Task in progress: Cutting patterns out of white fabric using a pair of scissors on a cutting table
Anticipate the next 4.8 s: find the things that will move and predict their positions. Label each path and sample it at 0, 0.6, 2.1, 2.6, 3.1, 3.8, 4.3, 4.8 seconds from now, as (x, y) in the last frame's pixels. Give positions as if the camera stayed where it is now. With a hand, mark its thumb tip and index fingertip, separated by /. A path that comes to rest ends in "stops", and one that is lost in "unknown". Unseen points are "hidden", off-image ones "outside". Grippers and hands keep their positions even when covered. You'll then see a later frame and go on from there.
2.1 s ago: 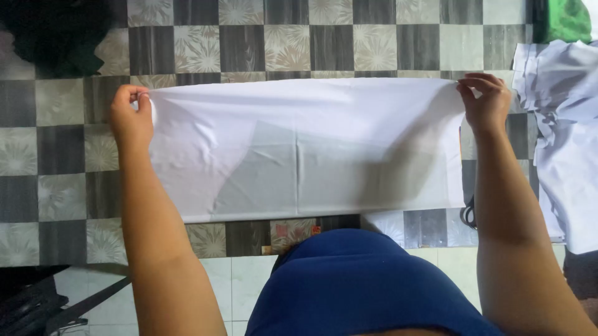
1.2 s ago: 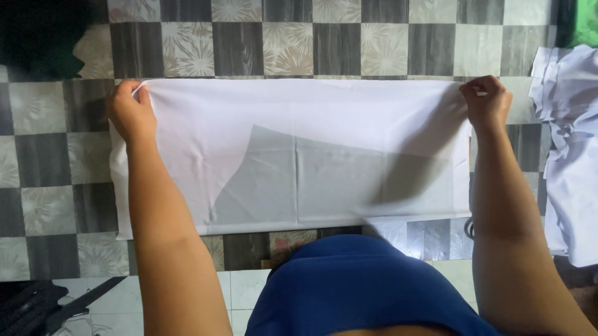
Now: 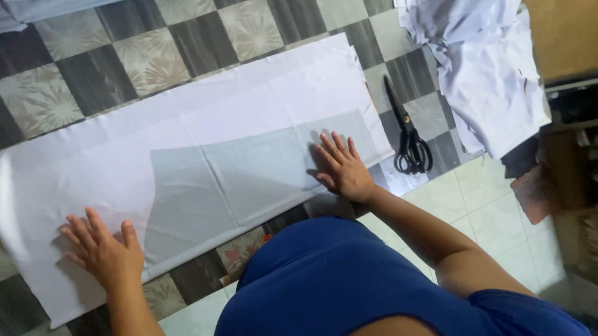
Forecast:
white fabric with pale grey pattern panel: (201, 173) (205, 184) (207, 168) (209, 171) (206, 177) (206, 177) (206, 177) (228, 169)
black tailor's scissors: (407, 129) (407, 129) (407, 129) (407, 129) (407, 129) (407, 126) (406, 120) (419, 212)
left hand: (126, 223)/(87, 211) (119, 241)/(77, 235) (151, 237)/(122, 221) (261, 187)/(252, 160) (100, 213)/(53, 205) (105, 287)/(70, 278) (209, 222)/(187, 202) (376, 173)/(379, 166)
right hand: (317, 177)/(316, 145) (371, 85)/(369, 82) (305, 155)/(304, 122) (314, 154)/(317, 119) (315, 160)/(320, 124) (416, 159)/(419, 143) (409, 154)/(419, 144) (451, 244)/(434, 237)

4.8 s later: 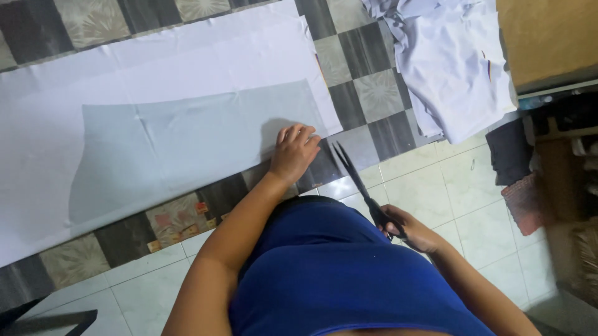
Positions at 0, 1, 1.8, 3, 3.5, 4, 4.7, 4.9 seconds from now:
black tailor's scissors: (366, 196) (348, 171) (346, 171) (334, 147) (331, 133) (327, 129) (322, 110) (321, 107)
left hand: (317, 149)/(318, 139) (323, 138)/(325, 135) stops
right hand: (382, 224)/(372, 219) (354, 191)/(352, 192) (350, 194)/(354, 195) (338, 170)/(340, 173) (337, 150)/(337, 158) (329, 149)/(333, 152) (322, 128)/(326, 132) (323, 125)/(327, 130)

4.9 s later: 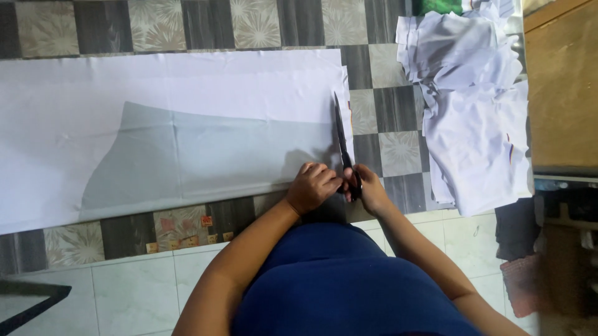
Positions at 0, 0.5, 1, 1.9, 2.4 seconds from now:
white fabric with pale grey pattern panel: (174, 133) (177, 129) (176, 125) (178, 127) (190, 126)
black tailor's scissors: (344, 151) (343, 137) (339, 106) (341, 102) (341, 102)
right hand: (342, 170)/(344, 174) (338, 152)/(342, 156) (338, 117)/(339, 131) (337, 109)/(341, 122) (354, 133)/(360, 115)

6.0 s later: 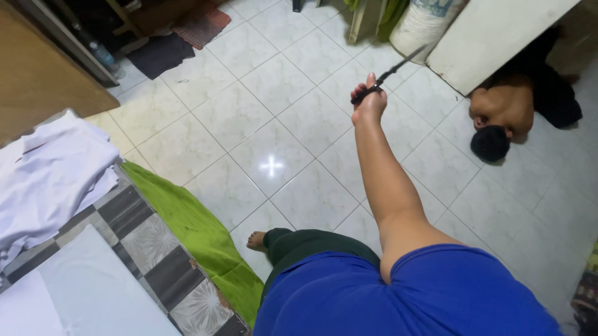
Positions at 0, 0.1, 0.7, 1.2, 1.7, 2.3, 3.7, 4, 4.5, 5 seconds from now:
white fabric with pale grey pattern panel: (75, 294) (75, 294) (75, 294) (75, 294) (75, 294) outside outside outside outside outside
black tailor's scissors: (388, 75) (385, 74) (104, 310) outside outside outside outside outside outside outside
right hand: (373, 74)/(369, 85) (361, 79)/(361, 88) (153, 295)/(146, 287) outside outside outside/(255, 328) outside outside outside outside

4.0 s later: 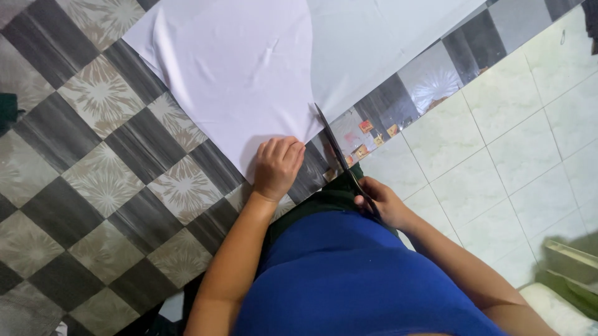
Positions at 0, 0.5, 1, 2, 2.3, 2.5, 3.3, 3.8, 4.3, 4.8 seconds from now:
black tailor's scissors: (344, 163) (342, 161) (328, 145) (322, 143) (318, 126) (315, 125) (314, 124) (313, 105) (312, 92) (312, 97)
right hand: (354, 198)/(355, 196) (352, 195)/(350, 195) (331, 179)/(332, 182) (320, 175)/(319, 182) (312, 158)/(312, 167) (306, 158)/(307, 166) (306, 157)/(307, 164) (309, 135)/(309, 145) (304, 123)/(305, 138) (305, 127)/(309, 138)

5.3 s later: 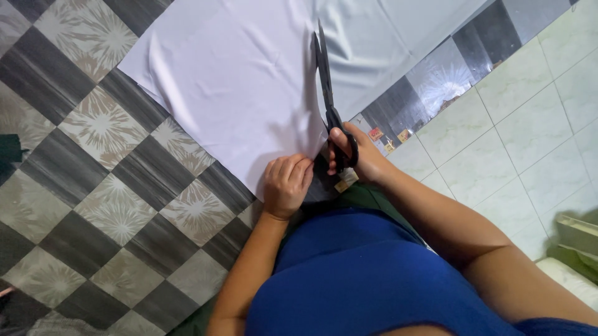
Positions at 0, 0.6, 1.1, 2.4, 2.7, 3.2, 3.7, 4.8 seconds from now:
white fabric with pale grey pattern panel: (304, 52) (302, 50) (301, 49) (297, 43) (295, 42) (295, 40) (295, 33) (304, 46)
black tailor's scissors: (330, 103) (330, 75) (328, 72) (324, 45) (322, 42) (318, 32) (311, 12) (383, 143)
left hand: (310, 163)/(310, 162) (311, 162)/(309, 162) (311, 162)/(309, 162) (310, 163)/(308, 163) (310, 162)/(308, 163) (310, 162)/(307, 163) (309, 162)/(306, 164) (226, 106)/(194, 78)
right hand: (328, 128)/(330, 136) (331, 108)/(339, 119) (330, 106)/(336, 117) (327, 73)/(335, 85) (326, 72)/(336, 85) (321, 53)/(331, 67) (315, 34)/(329, 49) (397, 188)/(394, 177)

